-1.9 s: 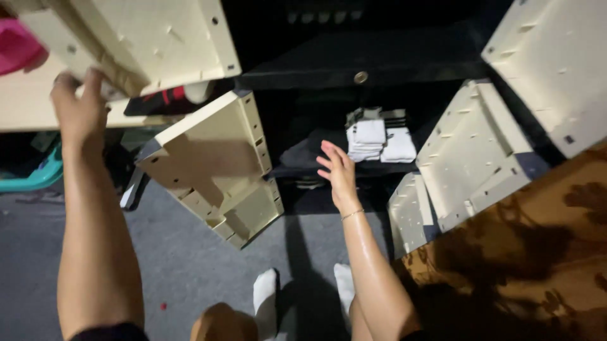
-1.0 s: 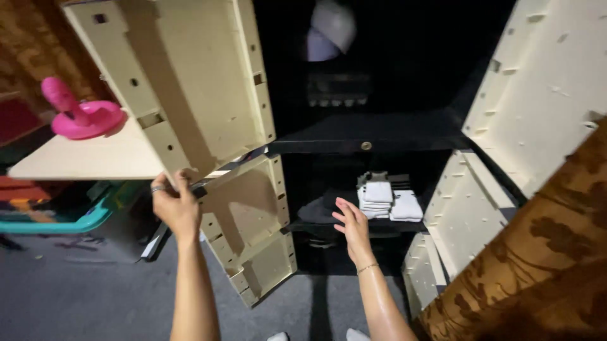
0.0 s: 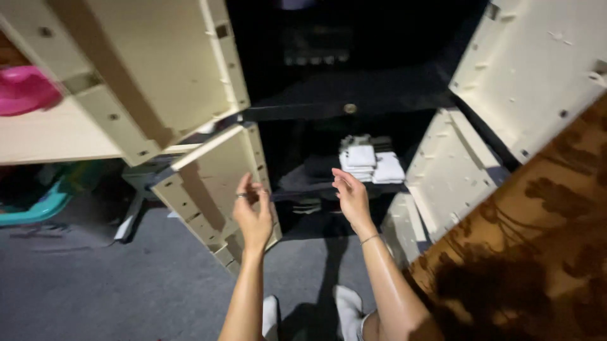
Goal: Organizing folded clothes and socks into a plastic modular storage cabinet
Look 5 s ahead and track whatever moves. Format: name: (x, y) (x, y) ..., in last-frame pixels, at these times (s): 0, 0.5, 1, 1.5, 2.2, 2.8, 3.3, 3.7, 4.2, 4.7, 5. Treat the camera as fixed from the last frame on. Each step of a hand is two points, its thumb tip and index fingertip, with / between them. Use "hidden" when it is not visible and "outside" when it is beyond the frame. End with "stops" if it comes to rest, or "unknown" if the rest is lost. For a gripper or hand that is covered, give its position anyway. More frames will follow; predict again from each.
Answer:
left hand: (258, 190)/(246, 177) (314, 196)/(300, 180) (322, 199)/(294, 171) (301, 188)/(278, 166) (302, 189)/(281, 167) (300, 191)/(280, 168) (306, 193)/(290, 171) (309, 193)/(295, 173) (315, 196)/(303, 177) stops
right hand: (338, 178)/(334, 170) (368, 184)/(373, 169) (367, 187)/(384, 162) (369, 187)/(383, 162) (358, 189)/(371, 164) (357, 187)/(368, 165) (360, 154)/(363, 143) (356, 150)/(358, 143) (339, 161)/(347, 146) (342, 159)/(348, 146) (345, 160)/(351, 145)

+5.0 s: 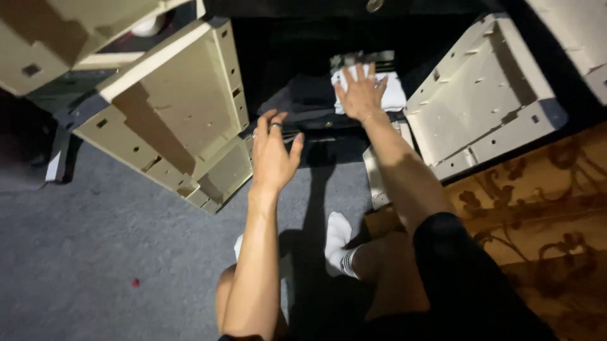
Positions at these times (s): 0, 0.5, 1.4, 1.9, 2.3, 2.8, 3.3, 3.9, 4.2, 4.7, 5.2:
black beanie with small white logo: (311, 89) (311, 89) (311, 89) (307, 83) (334, 121) (322, 160) (305, 141) (304, 143) (306, 145) (312, 153) (306, 162)
left hand: (301, 136)/(285, 113) (299, 136)/(283, 113) (295, 135)/(280, 112) (294, 135)/(278, 112) (285, 115)/(272, 109) (302, 137)/(293, 125) (270, 109)/(279, 103) (253, 106)/(285, 105) (247, 111)/(285, 109) (286, 114)/(303, 116) (292, 133)/(289, 126)
right hand: (336, 88)/(344, 66) (339, 89)/(351, 65) (335, 94)/(342, 69) (323, 80)/(326, 67) (378, 101)/(365, 86) (365, 110)/(342, 103) (346, 121)/(347, 114) (339, 122)/(334, 115) (345, 115)/(345, 108) (344, 114)/(338, 114) (334, 119)/(327, 118)

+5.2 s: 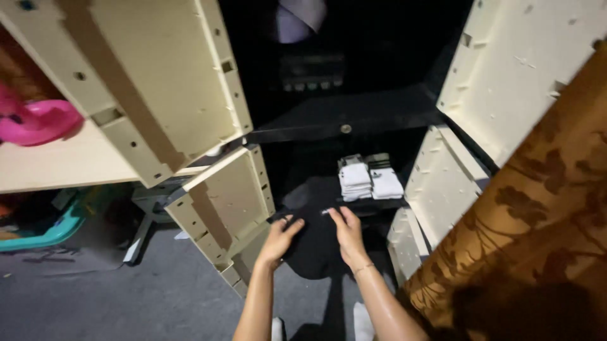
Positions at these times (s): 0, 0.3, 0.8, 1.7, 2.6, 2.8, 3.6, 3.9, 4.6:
black beanie with small white logo: (312, 242) (311, 239) (322, 219) (328, 229) (336, 218) (332, 220) (333, 217) (326, 223) (318, 218)
left hand: (301, 219)/(301, 215) (299, 213)/(299, 214) (301, 215)/(303, 203) (306, 219)/(294, 206) (319, 223)/(312, 223) (315, 220)/(312, 215) (325, 218)/(313, 204) (323, 217)/(314, 209) (289, 221)/(296, 214)
right hand: (331, 209)/(327, 209) (334, 209)/(331, 212) (356, 202)/(353, 201) (349, 209)/(351, 199) (354, 212)/(368, 201) (355, 212)/(368, 204) (366, 206)/(359, 196) (360, 213)/(349, 207) (342, 216)/(345, 192)

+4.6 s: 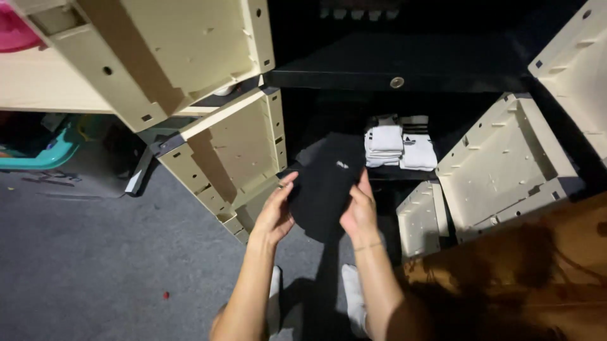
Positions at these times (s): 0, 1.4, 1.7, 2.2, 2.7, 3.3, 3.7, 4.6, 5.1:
black beanie with small white logo: (324, 189) (331, 191) (337, 192) (315, 194) (307, 191) (324, 183) (333, 184) (321, 189) (322, 191)
left hand: (287, 183)/(296, 175) (303, 184)/(309, 171) (322, 198)/(319, 173) (295, 177)/(316, 184) (286, 174)/(309, 175) (294, 176)/(294, 171) (305, 182)/(301, 173) (300, 187)/(296, 160) (296, 185)/(292, 170)
right hand: (349, 183)/(355, 155) (350, 193)/(359, 167) (354, 187)/(370, 161) (343, 201)/(341, 186) (327, 209)/(325, 200) (344, 180)/(338, 176) (356, 176)/(346, 172) (343, 204)/(347, 163) (347, 190)/(349, 168)

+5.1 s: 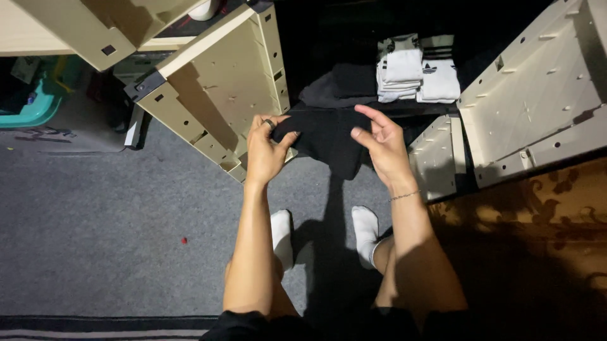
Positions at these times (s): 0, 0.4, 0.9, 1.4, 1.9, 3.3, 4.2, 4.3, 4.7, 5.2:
black beanie with small white logo: (324, 138) (326, 138) (324, 142) (323, 138) (322, 145) (330, 149) (326, 137) (330, 142) (317, 133) (325, 139)
left hand: (295, 134)/(289, 117) (312, 128)/(310, 121) (324, 143)/(316, 125) (283, 128)/(284, 111) (284, 120)/(293, 118) (300, 141)/(296, 132) (302, 137)/(297, 116) (294, 137)/(294, 118) (266, 119)/(264, 114) (267, 123)/(272, 112)
right hand: (353, 136)/(355, 109) (329, 135)/(348, 99) (333, 135)/(328, 124) (356, 125)/(359, 112) (353, 123)/(355, 114) (373, 122)/(370, 118) (353, 126)/(356, 115) (364, 120)/(362, 113) (367, 116)/(364, 114) (376, 113)/(381, 115)

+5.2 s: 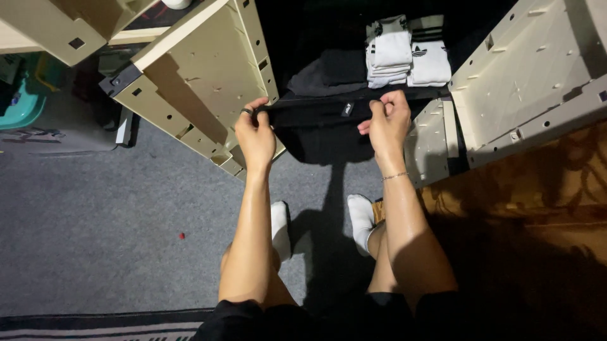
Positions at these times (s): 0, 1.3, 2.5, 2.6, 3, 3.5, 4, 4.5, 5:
black beanie with small white logo: (321, 128) (332, 126) (308, 114) (306, 117) (310, 116) (315, 126) (304, 123) (305, 134) (312, 132)
left hand: (261, 111)/(266, 101) (298, 127)/(298, 120) (257, 99)/(279, 93) (254, 98)/(278, 91) (275, 110)/(274, 95) (264, 111)/(262, 102) (262, 109)/(257, 107) (268, 124)/(260, 106) (263, 124)/(266, 113)
right hand: (373, 100)/(379, 102) (386, 91)/(378, 82) (342, 117)/(361, 75) (339, 118)/(354, 78) (340, 116)/(360, 72) (343, 119)/(358, 95) (335, 121)/(345, 119) (340, 125)/(349, 119) (352, 116)/(352, 108)

